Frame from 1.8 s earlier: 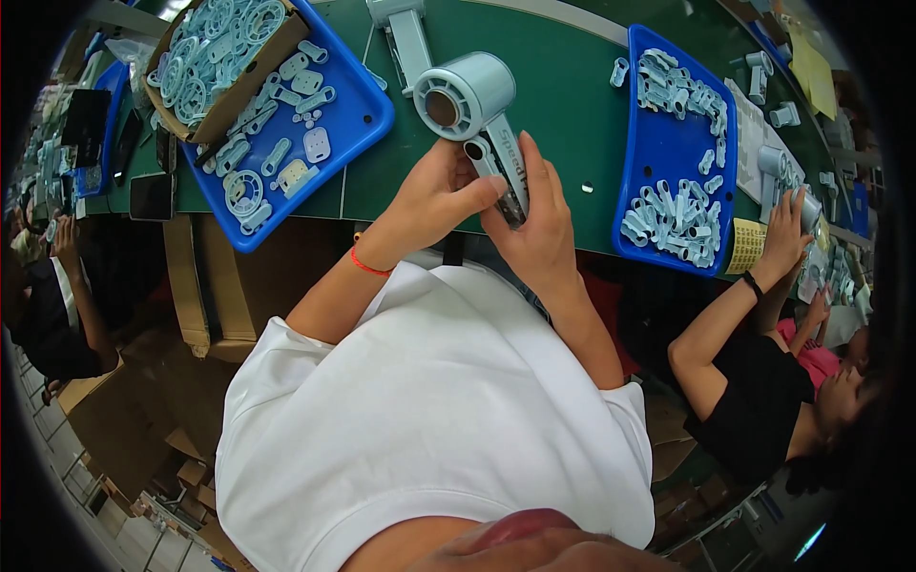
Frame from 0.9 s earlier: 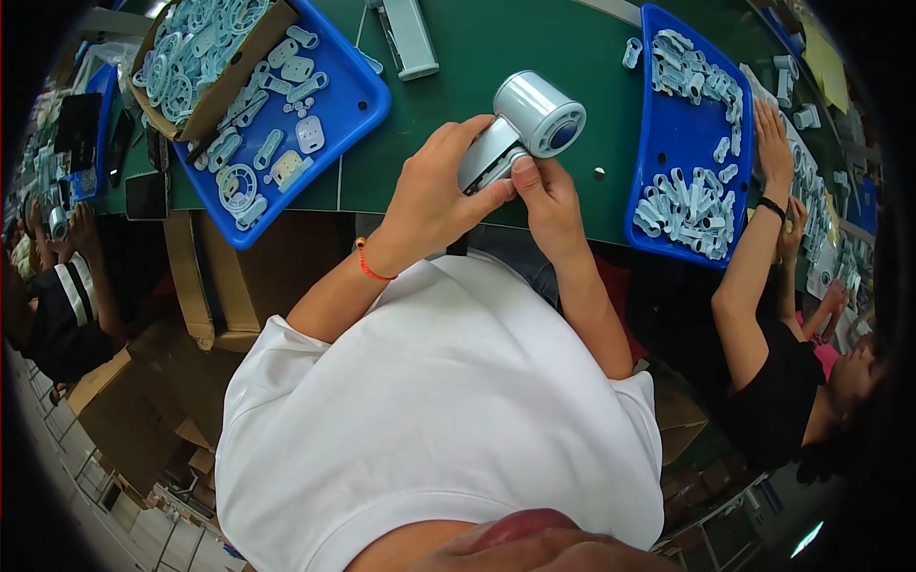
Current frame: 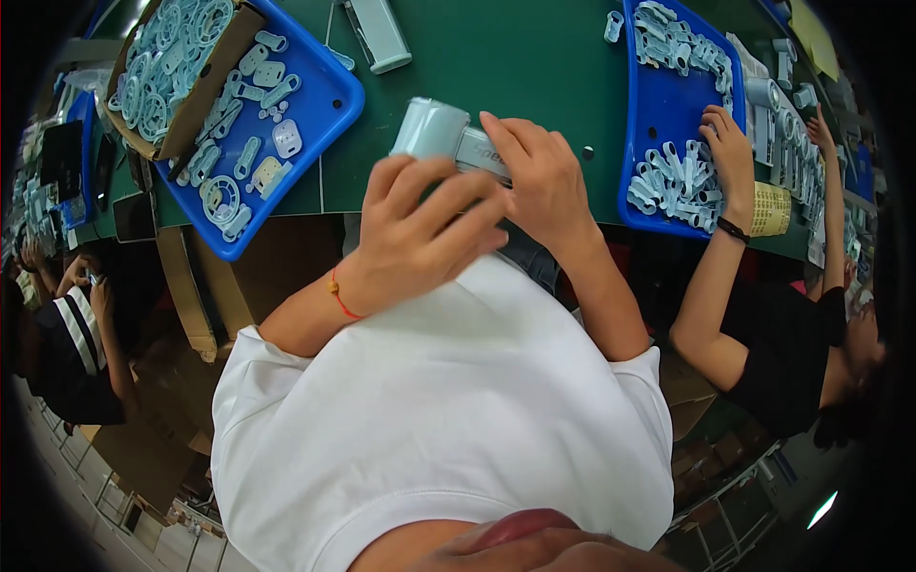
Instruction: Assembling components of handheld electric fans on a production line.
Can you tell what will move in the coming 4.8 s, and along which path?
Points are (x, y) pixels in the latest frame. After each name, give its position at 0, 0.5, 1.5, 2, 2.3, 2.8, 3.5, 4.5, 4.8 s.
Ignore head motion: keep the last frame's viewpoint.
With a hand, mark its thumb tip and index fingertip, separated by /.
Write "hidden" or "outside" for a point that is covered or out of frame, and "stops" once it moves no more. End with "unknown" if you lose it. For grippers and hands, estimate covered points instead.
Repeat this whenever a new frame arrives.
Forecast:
light blue handheld fan: (455, 143) (477, 137) (471, 113) (463, 102) (472, 106) (475, 138) (491, 112) (469, 110) (461, 114)
small light blue handle cover with round hole: hidden hidden (496, 141) (454, 133) (469, 141) (468, 142) (467, 143) (460, 149) (457, 157)
left hand: (483, 234)/(482, 201) (474, 161)/(490, 121) (456, 135)/(422, 78) (458, 139)/(476, 111) (482, 167)/(466, 99) (461, 174)/(456, 124) (465, 169)/(457, 121) (463, 168)/(474, 128) (449, 166)/(462, 122)
right hand: (483, 170)/(494, 120) (498, 163)/(507, 119) (500, 167)/(507, 119) (484, 185)/(494, 124) (489, 183)/(493, 135) (485, 162)/(473, 114) (511, 156)/(553, 97) (503, 172)/(499, 117) (496, 172)/(493, 117)

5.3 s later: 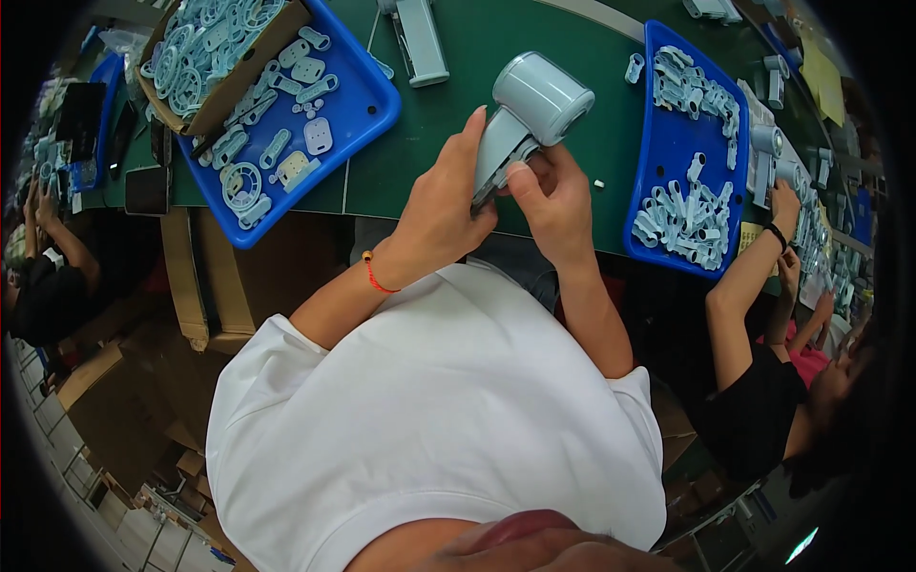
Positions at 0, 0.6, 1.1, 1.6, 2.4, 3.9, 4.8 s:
light blue handheld fan: (524, 122) (519, 125) (513, 112) (513, 102) (506, 93) (524, 109) (514, 111)
small light blue handle cover with round hole: (515, 160) (513, 165) (510, 158) (512, 153) (514, 132) (525, 160) (518, 151)
left hand: (486, 205)/(481, 107) (486, 206)/(480, 113) (487, 188)/(477, 110) (500, 182)/(482, 102) (507, 174)/(476, 86) (514, 185)/(489, 97) (508, 186)/(488, 102)
right hand: (514, 161)/(507, 139) (522, 172)/(509, 140) (523, 141)/(523, 151) (527, 118)/(520, 137) (505, 149)/(515, 128) (543, 123)/(525, 130) (521, 170)/(516, 131)

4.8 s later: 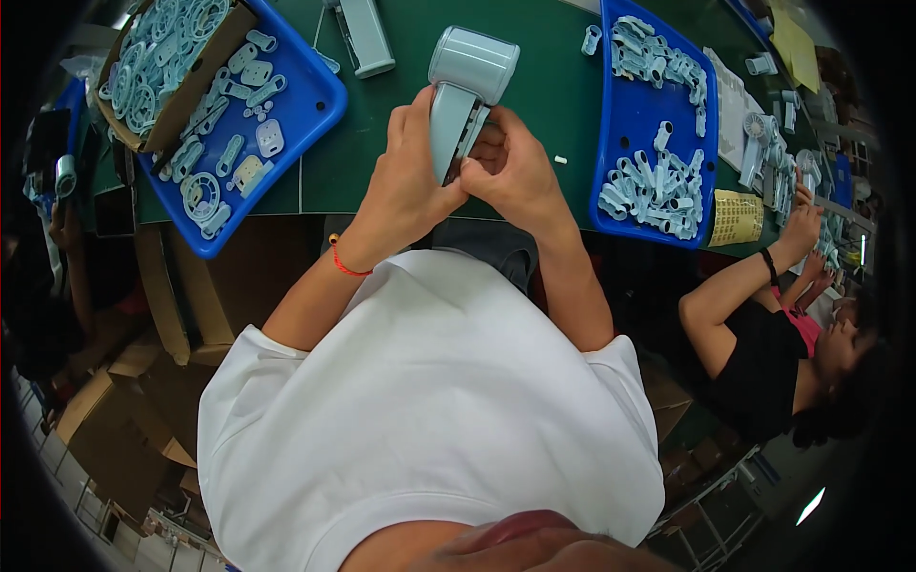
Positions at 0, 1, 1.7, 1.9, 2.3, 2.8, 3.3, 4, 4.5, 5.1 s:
light blue handheld fan: (464, 94) (444, 94) (477, 93) (475, 94) (514, 100) (495, 111) (404, 128) (423, 113) (380, 117) (410, 110)
small light blue handle cover with round hole: (471, 134) (426, 137) (416, 129) (414, 127) (408, 122) (405, 114) (400, 109) (393, 101) stops
small light blue handle cover with round hole: hidden hidden hidden hidden hidden hidden hidden (608, 120) (489, 135) (510, 156)
left hand: (463, 170)/(435, 87) (441, 150)/(430, 101) (460, 115)/(434, 132) (448, 114)/(427, 137) (382, 97)/(401, 115) (413, 115)/(399, 86) (429, 155)/(417, 121) (432, 177)/(439, 127) (399, 167)/(398, 124) (418, 167)/(428, 122)
right hand: (476, 153)/(468, 115) (485, 163)/(478, 102) (480, 147)/(471, 110) (479, 142)/(468, 115) (564, 129)/(488, 109) (542, 133)/(475, 125) (629, 64)/(629, 46) (607, 115)/(610, 84) (483, 150)/(479, 125) (496, 172)/(495, 143)

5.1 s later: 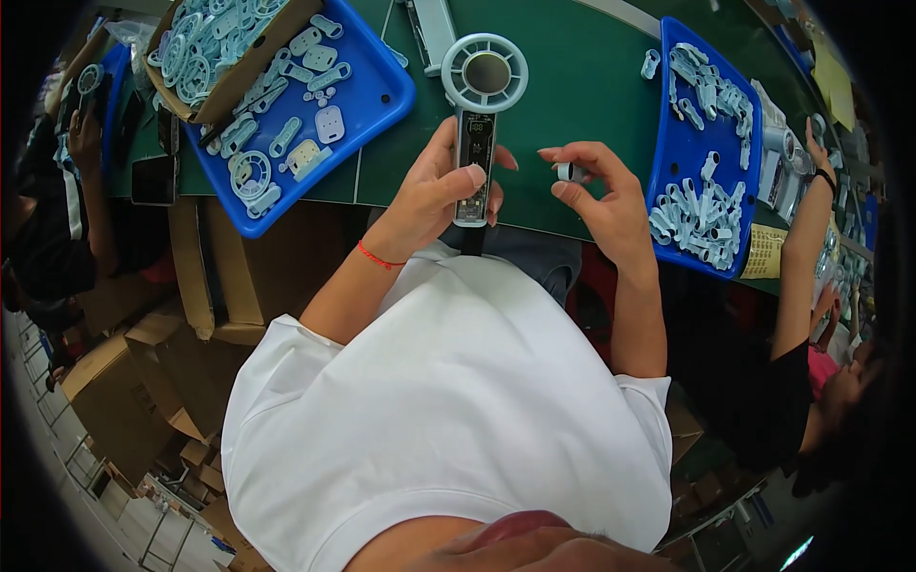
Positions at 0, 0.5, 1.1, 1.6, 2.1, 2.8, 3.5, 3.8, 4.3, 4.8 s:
light blue handheld fan: (479, 114) (513, 114) (511, 114) (514, 107) (516, 108) (525, 117) (552, 132) (598, 163) (542, 145) (514, 170)
small light blue handle cover with round hole: (570, 172) (524, 165) (523, 161) (526, 155) (520, 152) (521, 160) hidden hidden hidden hidden
left hand: (485, 172)/(494, 129) (529, 214)/(487, 102) (527, 201)/(483, 103) (528, 192)/(489, 101) (517, 180)/(487, 110) (522, 191)/(505, 124) (532, 207)/(533, 116) (502, 132)/(506, 81) (486, 197)/(496, 192) (515, 198)/(535, 152)
right hand: (555, 185)/(557, 156) (523, 163)/(530, 141) (525, 155)/(531, 142) (528, 151)/(535, 138) (524, 145)/(531, 140) (541, 142)/(518, 116) (525, 171)/(530, 121) (538, 153)/(553, 139) (544, 164)/(560, 130) (539, 206)/(546, 153)

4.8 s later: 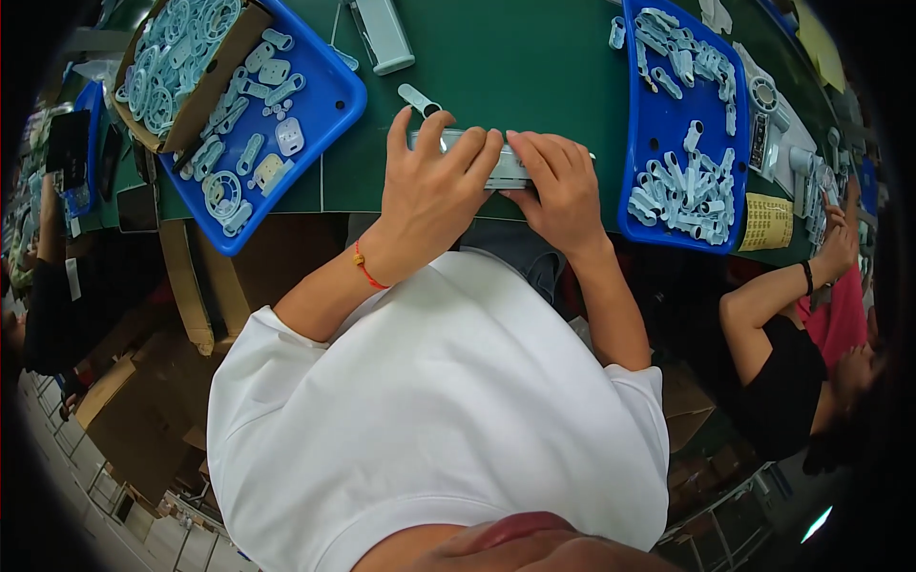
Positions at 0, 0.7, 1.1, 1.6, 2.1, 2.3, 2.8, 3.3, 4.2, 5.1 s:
light blue handheld fan: (479, 157) (483, 155) (489, 154) (490, 152) (497, 110) (511, 116) (513, 113) (507, 122) outside (442, 9)
light blue handheld fan: (379, 29) (379, 29) (379, 29) (379, 29) (379, 29) (379, 29) (379, 29) (379, 29) outside (470, 102)
small light blue handle cover with round hole: hidden hidden hidden hidden (520, 149) (517, 166) (519, 165) (515, 168) outside hidden
left hand: (484, 186)/(497, 137) (485, 181)/(495, 139) (489, 180)/(494, 136) (489, 177)/(493, 137) (533, 211)/(495, 109) (507, 211)/(494, 116) (501, 197)/(489, 102) (512, 205)/(492, 127) (302, 6)/outside (439, 167)/(427, 94)
right hand: (512, 191)/(510, 136) (513, 183)/(511, 135) (513, 180)/(515, 133) (511, 180)/(510, 134) (525, 172)/(510, 139) (520, 170)/(510, 139) (527, 139)/(525, 156) (539, 175)/(556, 148) (422, 23)/outside outside

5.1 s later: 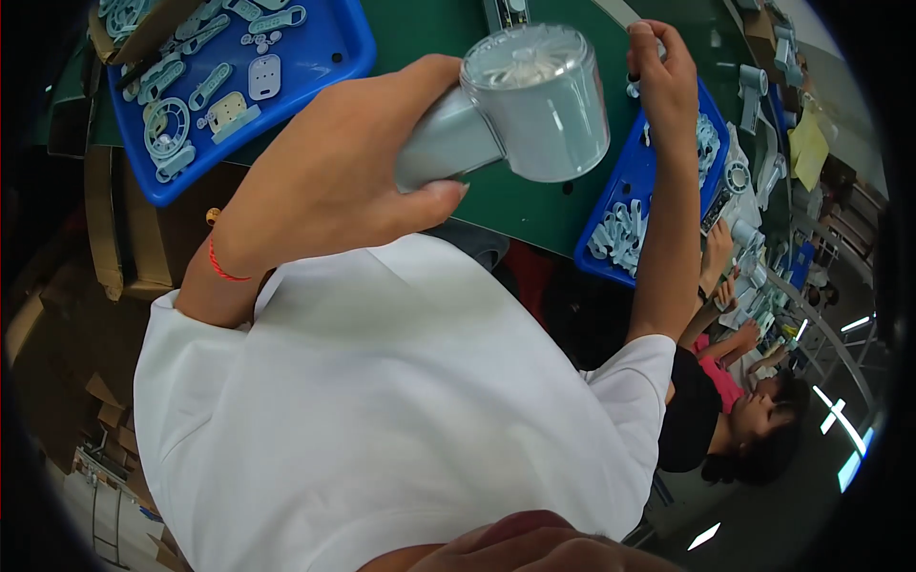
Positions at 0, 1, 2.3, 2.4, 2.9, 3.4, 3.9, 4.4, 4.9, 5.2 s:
light blue handheld fan: (501, 117) (455, 97) (520, 130) (525, 132) (531, 129) (535, 131) (589, 167) (480, 195) (462, 186) (466, 188)
light blue handheld fan: (650, 51) (597, 50) (621, 68) stops
left hand: (451, 180)/(464, 93) (436, 150)/(457, 115) (487, 215)/(466, 88) (486, 213)/(467, 89) (480, 191)/(471, 91) (482, 181)/(476, 106) (478, 207)/(513, 110) (464, 322)/(482, 341) (437, 190)/(464, 145) (440, 189)/(465, 149)
right hand: (638, 28)/(625, 26) (576, 77)/(562, 54) (489, 162)/(504, 144) (491, 163)/(504, 147) (492, 155)/(502, 146) (489, 147)/(498, 145) (499, 162)/(511, 108) (463, 173)/(490, 146) (463, 192)/(485, 146) (467, 196)/(484, 150)

